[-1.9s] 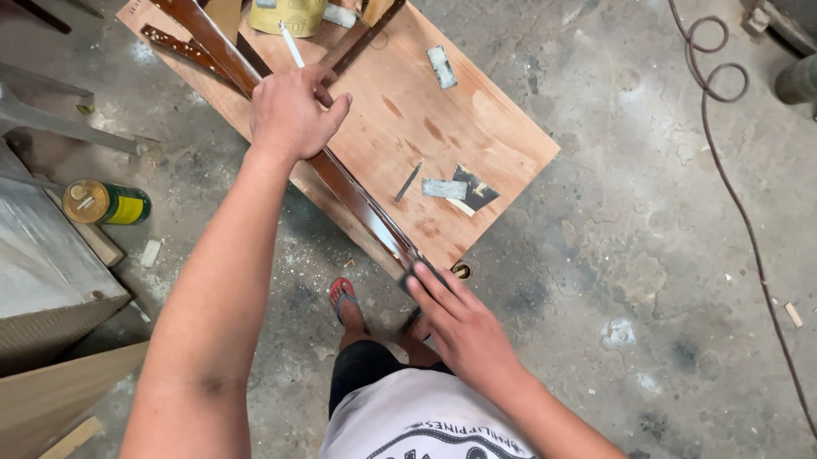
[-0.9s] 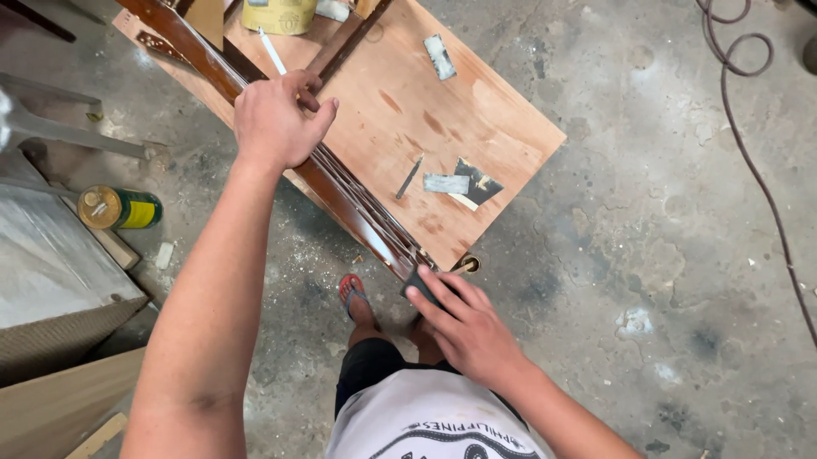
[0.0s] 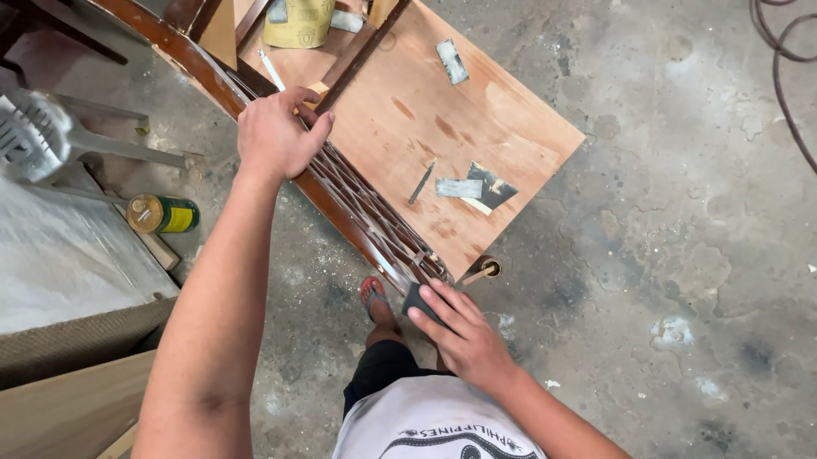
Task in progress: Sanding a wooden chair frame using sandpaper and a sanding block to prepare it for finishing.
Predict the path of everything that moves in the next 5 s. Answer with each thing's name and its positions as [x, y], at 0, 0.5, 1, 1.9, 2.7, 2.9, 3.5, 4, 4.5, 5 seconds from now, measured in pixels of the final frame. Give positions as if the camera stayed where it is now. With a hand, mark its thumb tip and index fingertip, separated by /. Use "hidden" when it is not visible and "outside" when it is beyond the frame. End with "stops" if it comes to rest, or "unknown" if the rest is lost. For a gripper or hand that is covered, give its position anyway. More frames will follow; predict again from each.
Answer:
black sandpaper sanding block: [420, 302] [456, 308] [439, 304] [460, 312] [425, 292] [442, 305] [461, 324] [446, 308] [435, 296] [448, 317]
white cigarette: [273, 73] [273, 71] [287, 65] [298, 64] [297, 70] [293, 66] [298, 76] [302, 67] stops
left hand: [328, 113]/[319, 101] [331, 112]/[320, 99] [337, 113]/[327, 99] [344, 113]/[334, 99] [344, 114]/[334, 104] [344, 113]/[332, 106] [341, 115]/[333, 107] [344, 117]/[338, 110] stops
right hand: [440, 327]/[416, 314] [441, 332]/[444, 313] [420, 303]/[442, 289] [444, 308]/[463, 302] [407, 295]/[431, 279] [418, 306]/[440, 290] [441, 320]/[467, 300] [424, 302]/[444, 288] [423, 298]/[440, 285] [430, 309]/[451, 301]

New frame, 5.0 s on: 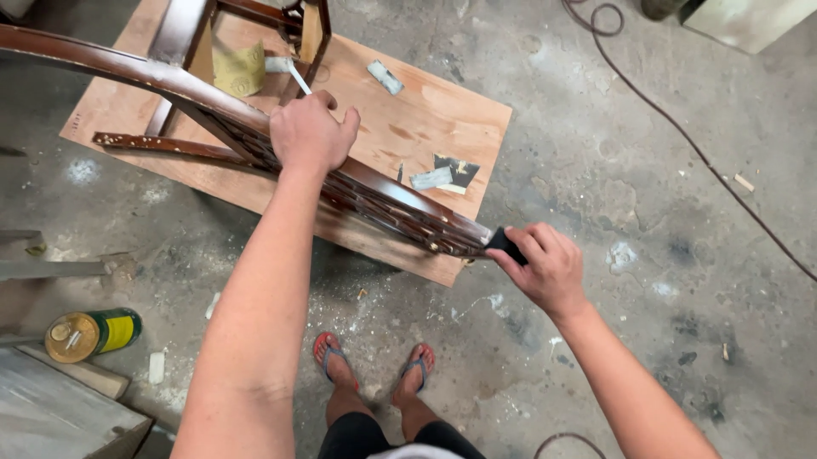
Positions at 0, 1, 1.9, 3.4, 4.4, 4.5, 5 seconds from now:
black sandpaper sanding block: [507, 246] [507, 247] [493, 241] [502, 250] [519, 255] [547, 278] [529, 275]
right hand: [488, 248]/[504, 232] [486, 248]/[503, 235] [476, 244]/[492, 232] [484, 249]/[500, 242] [506, 251]/[519, 245] [544, 258]/[541, 252] [534, 275]/[528, 252]

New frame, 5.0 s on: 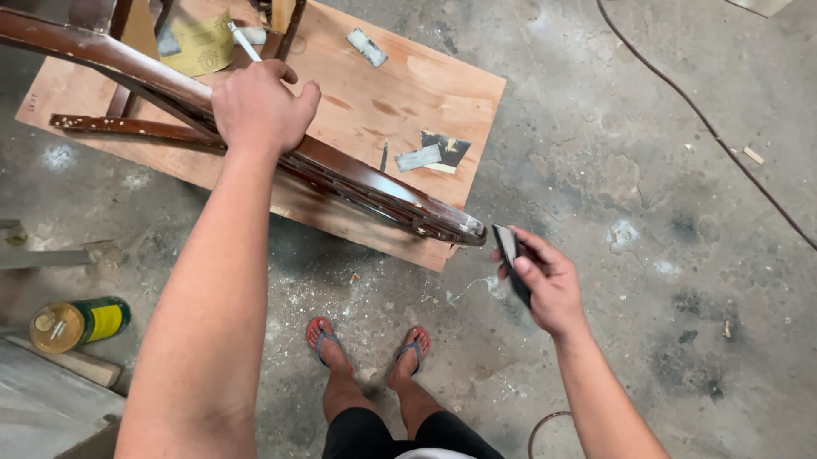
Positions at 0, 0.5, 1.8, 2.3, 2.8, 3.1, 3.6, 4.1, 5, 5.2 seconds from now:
black sandpaper sanding block: [513, 264] [483, 236] [500, 238] [512, 241] [482, 226] [489, 229] [478, 222] [500, 235] [487, 224] [472, 219]
right hand: [518, 264]/[513, 238] [480, 255]/[456, 235] [497, 255]/[479, 233] [498, 245]/[515, 220] [460, 233]/[485, 215] [466, 237]/[490, 220] [452, 235]/[475, 210] [476, 248]/[498, 222] [461, 232]/[474, 213] [456, 229]/[470, 208]

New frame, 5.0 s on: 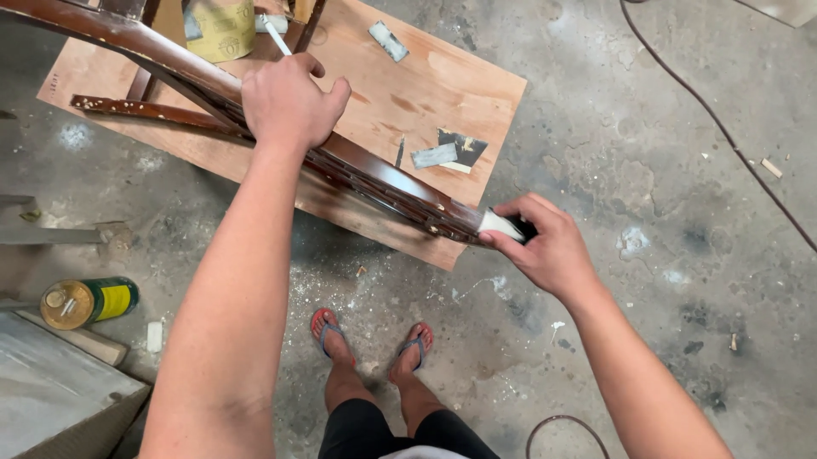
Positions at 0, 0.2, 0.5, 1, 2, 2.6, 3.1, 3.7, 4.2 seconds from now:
black sandpaper sanding block: [507, 228] [492, 222] [492, 223] [510, 239] [497, 232] [487, 230] [452, 207] [528, 248] [508, 241]
white cigarette: [278, 40] [276, 38] [278, 42] [276, 41] [269, 39] [274, 40] [280, 46] [283, 39] [241, 158]
left hand: [342, 79]/[319, 75] [340, 80]/[319, 76] [341, 80]/[318, 78] [340, 81]/[319, 78] [340, 81]/[317, 78] [337, 85]/[319, 81] [342, 86]/[323, 82] [335, 81]/[324, 76] [326, 165]/[300, 130]
right hand: [479, 234]/[494, 216] [475, 231]/[490, 211] [478, 233]/[491, 212] [486, 241]/[504, 224] [477, 240]/[492, 222] [481, 241]/[483, 218] [448, 238]/[424, 206] [531, 244]/[533, 230] [525, 256]/[518, 251]

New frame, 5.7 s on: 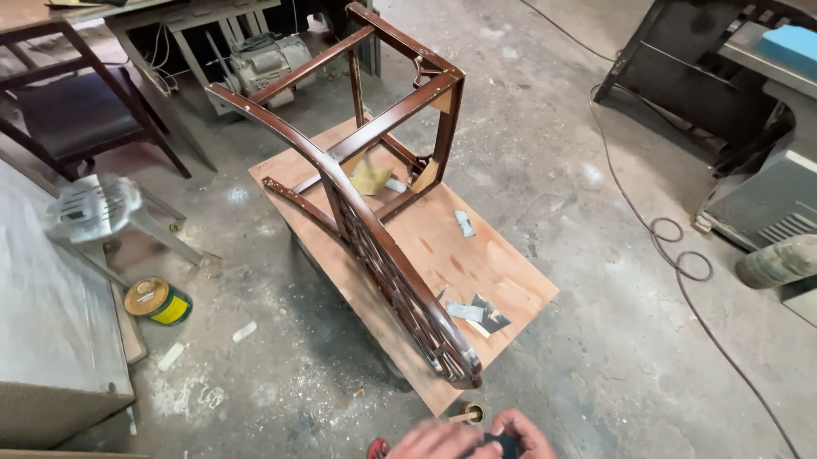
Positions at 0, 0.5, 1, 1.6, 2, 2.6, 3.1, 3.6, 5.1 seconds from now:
black sandpaper sanding block: [500, 445] [391, 412] [415, 382] [421, 316] [417, 305] [434, 329] [414, 316] [438, 350] [427, 336]
white cigarette: hidden hidden [616, 326] [486, 355] [475, 361] stops
left hand: outside/[491, 439] [404, 426]/[404, 385] [429, 391]/[411, 350] [427, 335]/[427, 303] [396, 347]/[432, 292] [411, 358]/[443, 312] [403, 357]/[430, 309] [436, 373]/[442, 330] [429, 372]/[441, 333]

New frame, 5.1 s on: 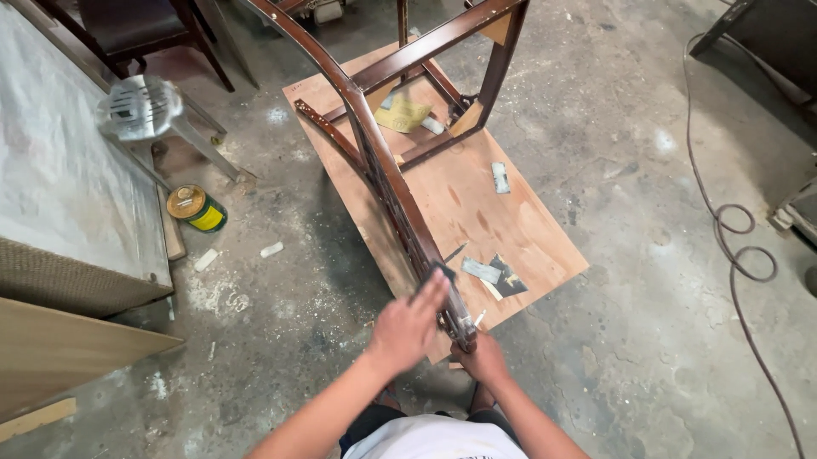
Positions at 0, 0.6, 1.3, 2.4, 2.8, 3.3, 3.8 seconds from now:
black sandpaper sanding block: [435, 280] [438, 285] [401, 214] [428, 269] [428, 264] [454, 309] [436, 259]
left hand: [430, 316]/[450, 281] [425, 317]/[445, 294] [402, 251]/[408, 210] [399, 306]/[443, 270] [403, 306]/[443, 262] [420, 330]/[466, 294] [411, 286]/[445, 250]
right hand: [456, 349]/[462, 350] [456, 349]/[462, 349] [458, 350]/[466, 354] [455, 347]/[460, 338] stops

